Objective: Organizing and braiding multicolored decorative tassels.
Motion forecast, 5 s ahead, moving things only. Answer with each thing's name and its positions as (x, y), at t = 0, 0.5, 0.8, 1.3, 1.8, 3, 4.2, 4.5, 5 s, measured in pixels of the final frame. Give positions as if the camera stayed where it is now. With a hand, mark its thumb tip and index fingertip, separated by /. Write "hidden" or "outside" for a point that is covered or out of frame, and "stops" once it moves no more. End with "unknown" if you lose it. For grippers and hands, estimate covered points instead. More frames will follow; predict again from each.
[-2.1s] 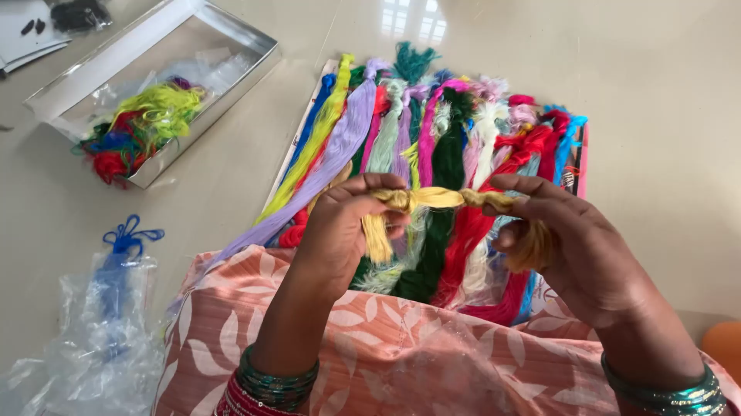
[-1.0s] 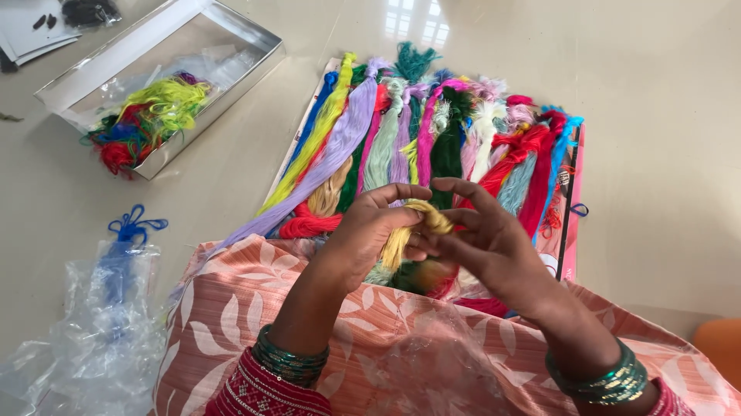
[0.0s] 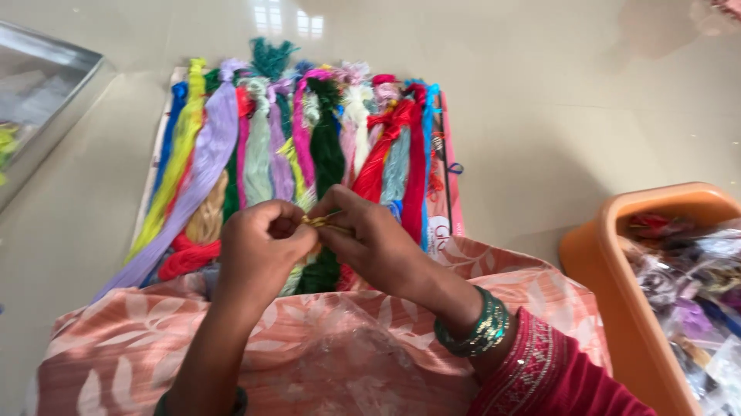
golden yellow thread skein: (316, 221) (305, 236) (318, 248) (310, 254) (319, 209) (293, 229) (338, 215) (320, 233) (316, 223)
left hand: (311, 226)/(308, 227) (313, 243)/(300, 242) (310, 232)/(308, 231) (314, 237)/(307, 246) (286, 200)/(292, 215) (241, 195)/(247, 180) (319, 208)/(341, 222) (317, 229)/(332, 202) (327, 225)/(331, 197)
right hand: (318, 231)/(315, 220) (322, 262)/(323, 243) (314, 241)/(324, 243) (320, 257)/(309, 235) (351, 199)/(362, 215) (335, 219)/(330, 230) (393, 172)/(379, 168) (388, 163)/(377, 145) (319, 224)/(321, 200)

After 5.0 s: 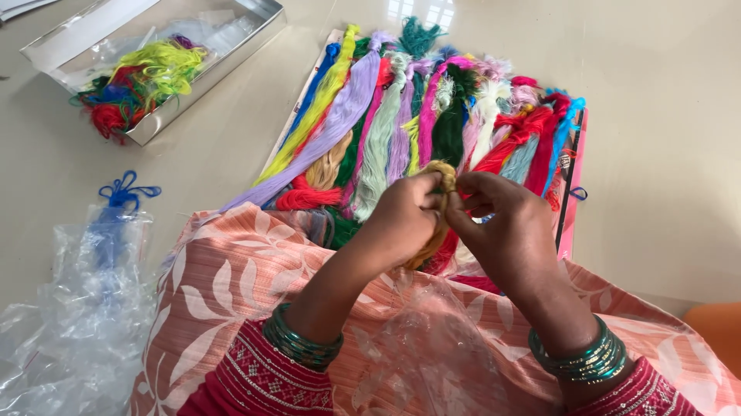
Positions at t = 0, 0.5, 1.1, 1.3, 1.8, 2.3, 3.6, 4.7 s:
golden yellow thread skein: (440, 202) (445, 204) (443, 200) (441, 195) (449, 209) (446, 221) (437, 217) (451, 198)
left hand: (447, 208)/(458, 183) (441, 215)/(463, 184) (445, 186)/(437, 192) (445, 189)/(441, 207) (448, 186)/(449, 189) (446, 208)/(437, 204) (431, 197)/(434, 204) (438, 173)/(440, 187)
right hand: (449, 203)/(456, 181) (456, 201)/(460, 194) (458, 207)/(472, 199) (446, 210)/(456, 194) (461, 199)/(463, 202) (459, 208)/(471, 202) (456, 196)/(457, 200) (478, 186)/(464, 187)

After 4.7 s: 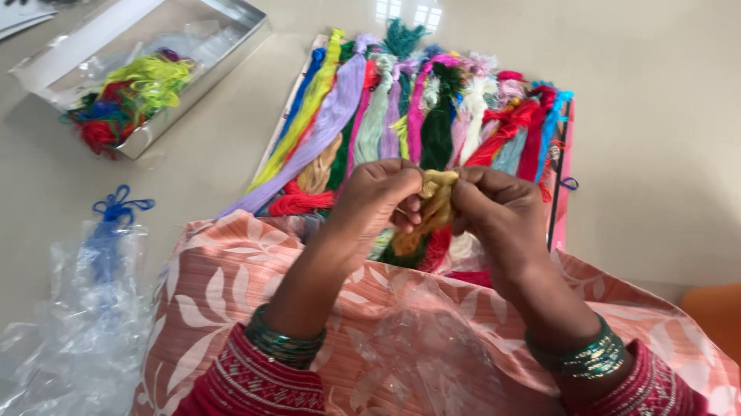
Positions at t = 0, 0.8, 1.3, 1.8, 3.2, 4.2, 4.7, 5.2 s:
golden yellow thread skein: (432, 199) (416, 227) (437, 187) (423, 183) (426, 215) (534, 97) (581, 92) (449, 136)
left hand: (418, 174)/(421, 188) (425, 202)/(417, 219) (411, 169)/(426, 179) (406, 156)/(418, 167) (380, 157)/(400, 161) (423, 198)/(432, 197) (445, 230)/(422, 159) (430, 186)/(448, 187)
right hand: (458, 185)/(444, 187) (434, 215)/(435, 193) (466, 181)/(459, 174) (442, 199)/(438, 193) (440, 207)/(424, 203) outside (634, 23)/(646, 23) (512, 79)/(497, 59)

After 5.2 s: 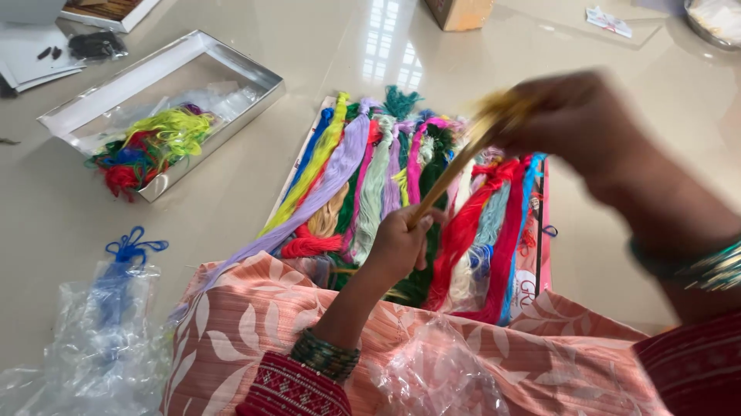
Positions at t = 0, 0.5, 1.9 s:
golden yellow thread skein: (454, 171) (530, 118) (447, 208)
left hand: (435, 213)/(450, 215) (416, 243)/(423, 246) (423, 293)/(422, 292)
right hand: (508, 128)/(496, 112) outside (502, 126)/(500, 130)

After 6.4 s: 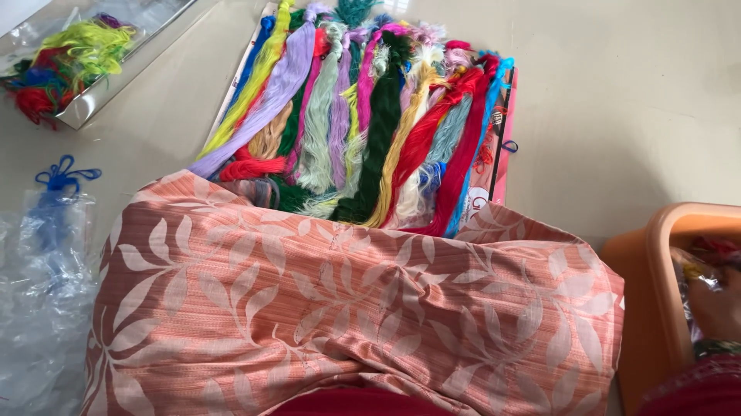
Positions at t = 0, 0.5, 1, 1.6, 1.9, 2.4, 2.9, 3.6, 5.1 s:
white thread skein: hidden hidden hidden (376, 140) (372, 154) (367, 149) (366, 149) (359, 143) (452, 135)
small clear plastic pouch: hidden hidden hidden (382, 137) (376, 152) (373, 143) (369, 143) (361, 137) hidden
plastic packet of gold thread: hidden hidden hidden (391, 194) (417, 215) stops

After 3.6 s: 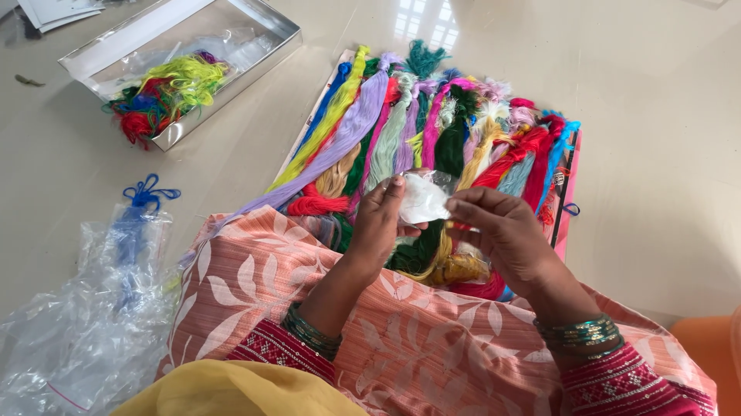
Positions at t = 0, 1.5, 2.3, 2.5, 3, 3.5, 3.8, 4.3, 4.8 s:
white thread skein: (423, 200) (522, 203) (445, 199) (447, 201) (446, 204) (464, 197) (450, 225) (461, 221) (441, 220)
left hand: (397, 179)/(417, 183) (418, 301)/(413, 281) (418, 175)/(428, 172) (419, 181)/(432, 173) (419, 184)/(427, 166) (447, 204)/(454, 187) (440, 201)/(435, 192) (452, 208)/(452, 182) (435, 192)/(439, 179)
right hand: (460, 205)/(451, 203) (548, 180)/(553, 168) (483, 199)/(474, 178) (496, 180)/(476, 175) (456, 214)/(450, 190) (459, 204)/(465, 185) (452, 208)/(454, 190) (460, 204)/(451, 190) (459, 228)/(448, 190)

